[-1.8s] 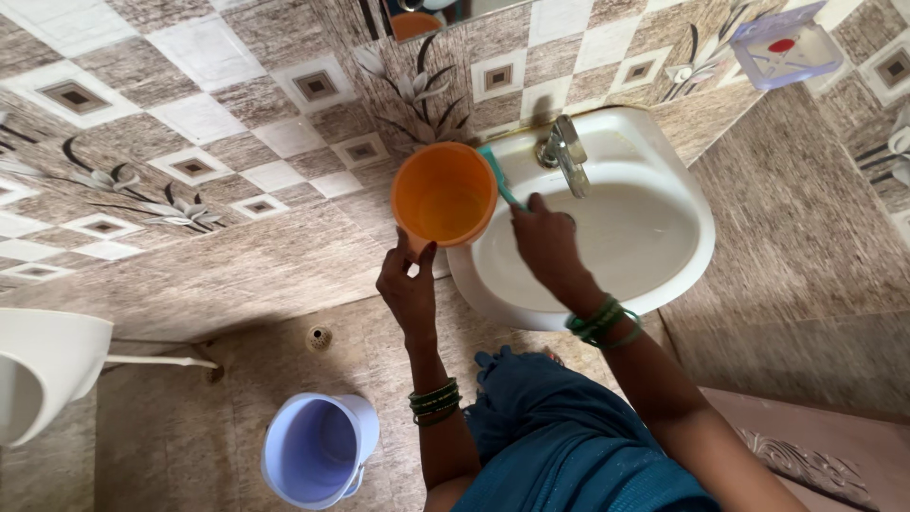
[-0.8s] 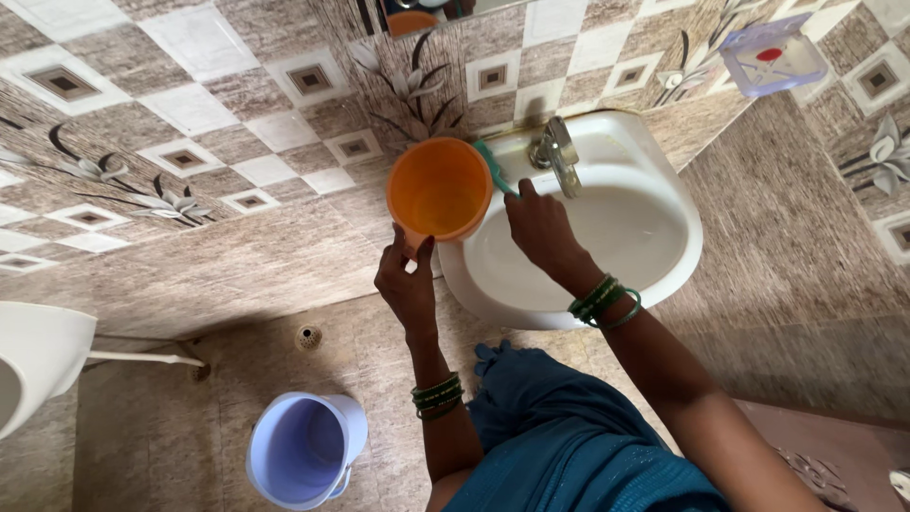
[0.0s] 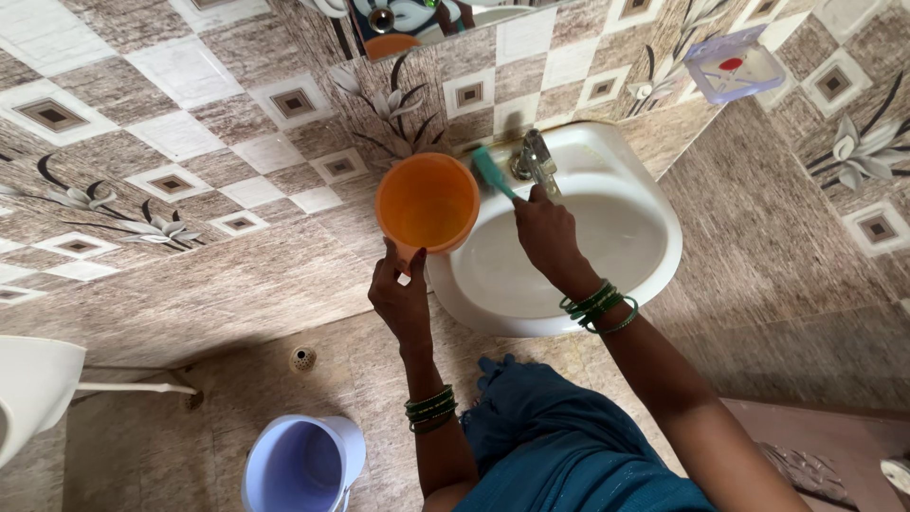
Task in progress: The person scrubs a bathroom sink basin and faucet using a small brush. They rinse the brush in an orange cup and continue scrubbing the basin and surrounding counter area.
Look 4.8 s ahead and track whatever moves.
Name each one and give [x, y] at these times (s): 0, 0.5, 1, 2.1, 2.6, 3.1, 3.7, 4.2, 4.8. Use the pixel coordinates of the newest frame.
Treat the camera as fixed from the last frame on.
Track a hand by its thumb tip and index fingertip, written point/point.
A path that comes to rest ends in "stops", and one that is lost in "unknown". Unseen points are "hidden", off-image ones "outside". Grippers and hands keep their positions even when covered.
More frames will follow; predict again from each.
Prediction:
teal scrub brush: [505, 186] [514, 181] [478, 191] [491, 198] [502, 197] [509, 192] [513, 193] [516, 193] [501, 195]
right hand: [522, 211]/[520, 205] [529, 227]/[529, 209] [499, 238]/[494, 216] [502, 240]/[504, 222] [516, 242]/[515, 224] [524, 236]/[524, 220] [525, 239]/[526, 223] [528, 239]/[528, 222] [515, 239]/[514, 222]

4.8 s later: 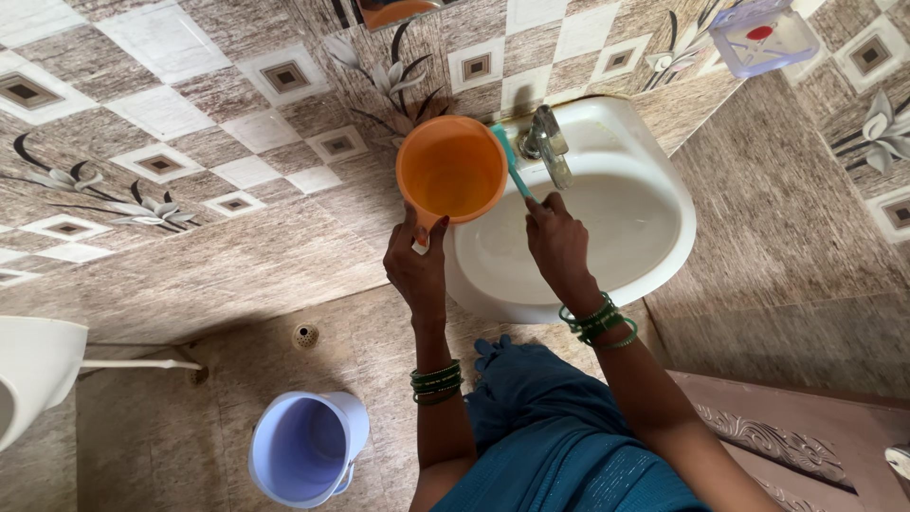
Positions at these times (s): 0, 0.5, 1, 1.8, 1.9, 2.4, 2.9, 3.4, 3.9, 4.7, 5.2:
orange plastic mug: [452, 171] [452, 170] [451, 170] [450, 169] [451, 169] [453, 169] [448, 167] [500, 149] [504, 129] stops
teal scrub brush: [515, 171] [517, 168] [512, 173] [514, 180] [531, 187] [542, 187] [505, 191] [591, 194] [621, 154] [594, 129] [619, 126]
left hand: [446, 223]/[410, 201] [445, 221]/[410, 201] [444, 222]/[411, 202] [442, 220]/[408, 200] [442, 220]/[407, 199] [444, 221]/[410, 202] [439, 218]/[404, 198] [482, 199]/[452, 173] [468, 164]/[449, 139] [494, 175]/[453, 152] [527, 178]/[489, 152]
right hand: [529, 218]/[528, 199] [530, 214]/[529, 196] [525, 219]/[524, 201] [528, 232]/[529, 214] [548, 231]/[547, 215] [557, 241]/[556, 218] [521, 226]/[519, 207] [609, 232]/[610, 214] [648, 192]/[650, 171] [644, 143]/[632, 135] [653, 137]/[654, 144]

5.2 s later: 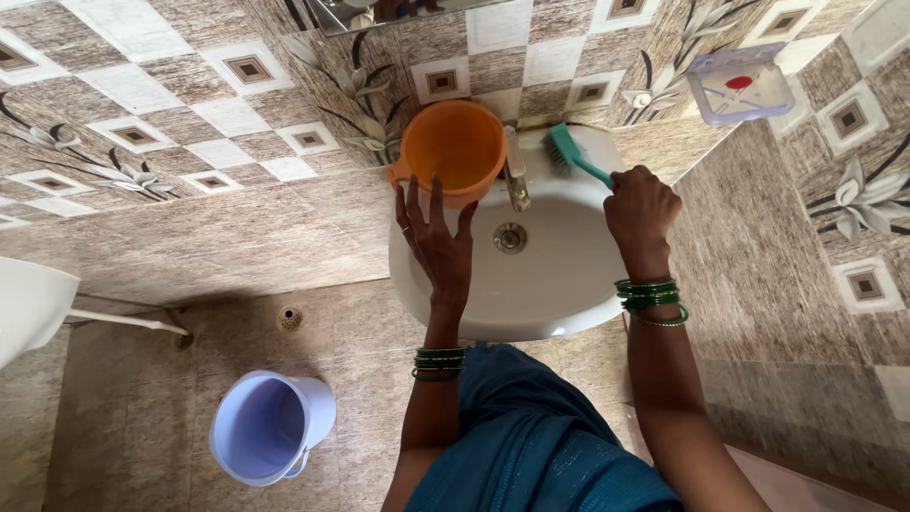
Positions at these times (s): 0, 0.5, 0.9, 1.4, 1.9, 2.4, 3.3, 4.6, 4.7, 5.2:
teal scrub brush: [586, 165] [597, 174] [615, 203] [559, 189] [556, 185] [550, 188] [564, 196] [547, 176] [551, 194] [554, 200]
left hand: [474, 205]/[437, 175] [474, 207]/[442, 180] [487, 219]/[478, 205] [536, 221]/[514, 181] [539, 207]/[516, 171] [537, 209]/[520, 174] [519, 213]/[520, 170] [517, 211]/[520, 169] stops
right hand: [617, 182]/[619, 188] [629, 204]/[622, 209] [637, 226]/[640, 235] [577, 219]/[582, 209] [577, 216]/[578, 203] [572, 218]/[577, 207] [579, 231]/[583, 219] [564, 216]/[569, 204] [566, 238]/[570, 224] [567, 242]/[572, 229]

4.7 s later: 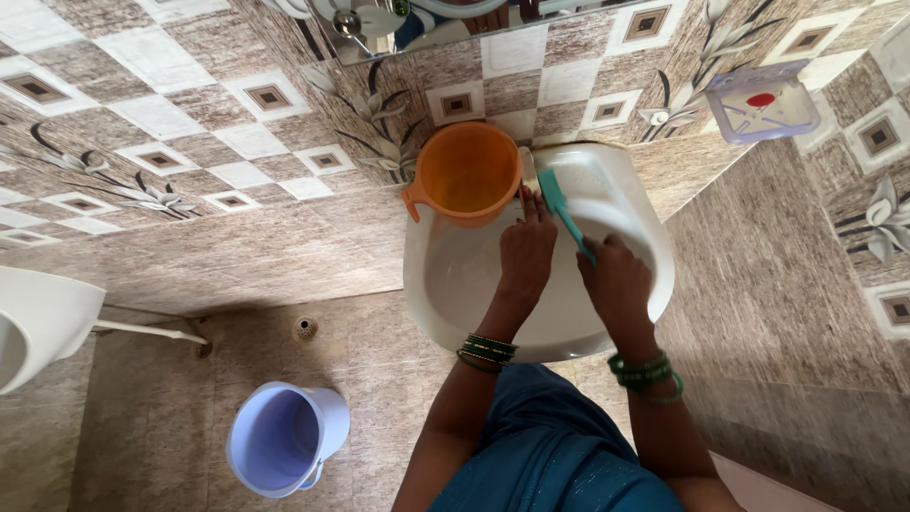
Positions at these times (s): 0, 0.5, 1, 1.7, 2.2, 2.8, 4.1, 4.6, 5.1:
teal scrub brush: [564, 215] [567, 221] [568, 219] [562, 198] [565, 197] [610, 204] [602, 201] [598, 202] [626, 261]
left hand: [532, 229]/[533, 191] [531, 225]/[533, 193] [534, 223]/[537, 191] [539, 223]/[538, 191] [523, 230]/[527, 195] [527, 226]/[532, 197] [528, 222]/[532, 198] [530, 229]/[531, 199] [508, 243]/[507, 221]
right hand: [579, 259]/[583, 245] [580, 263]/[585, 250] [578, 259]/[583, 246] [576, 239]/[582, 224] [579, 238]/[586, 223] [619, 242]/[629, 227] [609, 242]/[619, 228] [606, 243]/[617, 231] [646, 298]/[649, 283]

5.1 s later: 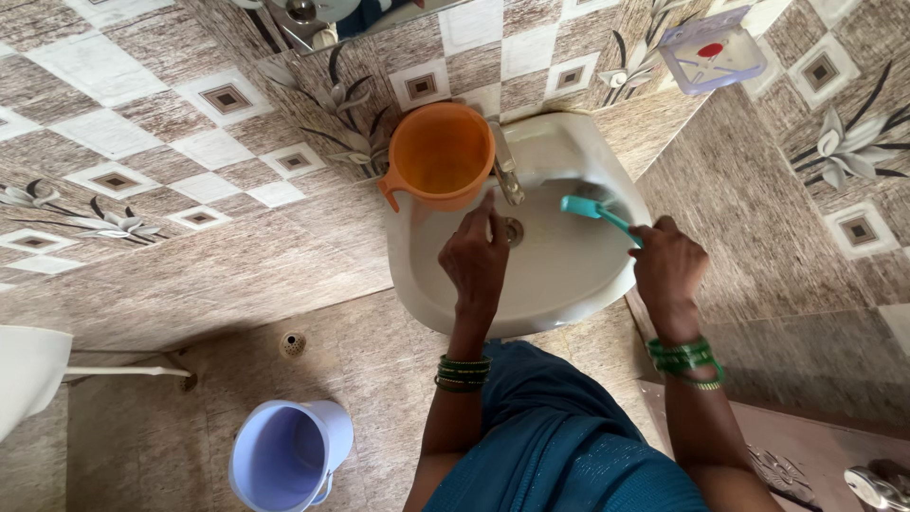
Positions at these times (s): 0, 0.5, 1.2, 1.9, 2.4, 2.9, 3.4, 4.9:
teal scrub brush: [609, 218] [493, 235] [578, 202] [588, 197] [526, 221] [509, 295] [499, 246] [498, 263]
left hand: [495, 212]/[491, 190] [458, 228]/[452, 215] [501, 236]/[493, 228] [485, 233]/[478, 232] [464, 245]/[458, 246] [468, 245]/[463, 244] [461, 243]/[456, 243] [507, 257]/[498, 237]
right hand: [632, 250]/[633, 235] [518, 252]/[518, 236] [614, 218]/[618, 212] [623, 209]/[631, 204] [557, 234]/[563, 233] [534, 308]/[550, 314] [521, 263]/[535, 274] [501, 292]/[500, 273]

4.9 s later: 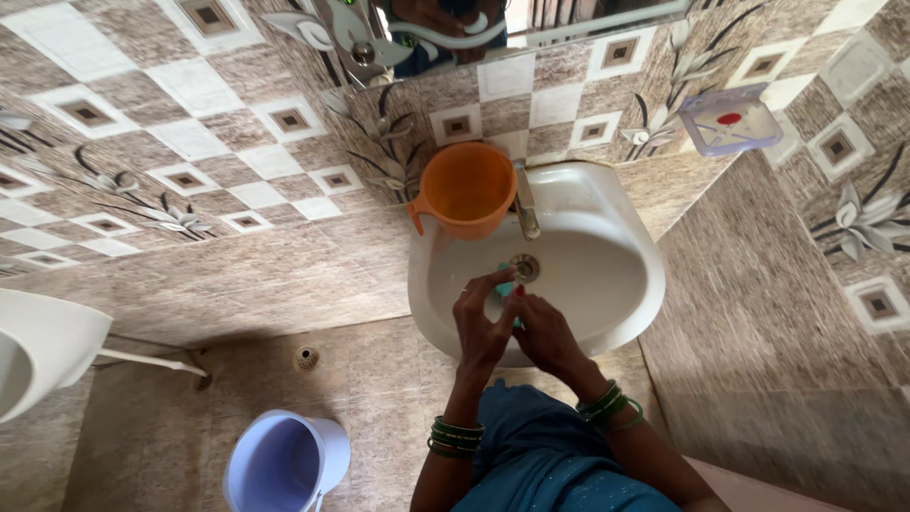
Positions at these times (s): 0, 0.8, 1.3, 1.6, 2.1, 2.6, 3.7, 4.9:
teal scrub brush: [509, 296] [530, 313] [545, 325] [549, 318] [556, 309] [579, 293] [622, 309] [608, 262]
left hand: [518, 291]/[511, 271] [568, 328]/[556, 290] [579, 338]/[570, 306] [578, 341]/[571, 308] [582, 346]/[576, 307] [590, 345]/[586, 286] [646, 418]/[647, 328] [646, 322]/[609, 258]
right hand: [510, 325]/[511, 307] [523, 323]/[529, 308] [532, 331]/[539, 320] [531, 336]/[539, 325] [548, 339]/[547, 326] [560, 331]/[561, 324] [595, 370]/[585, 326] [595, 303]/[600, 296]

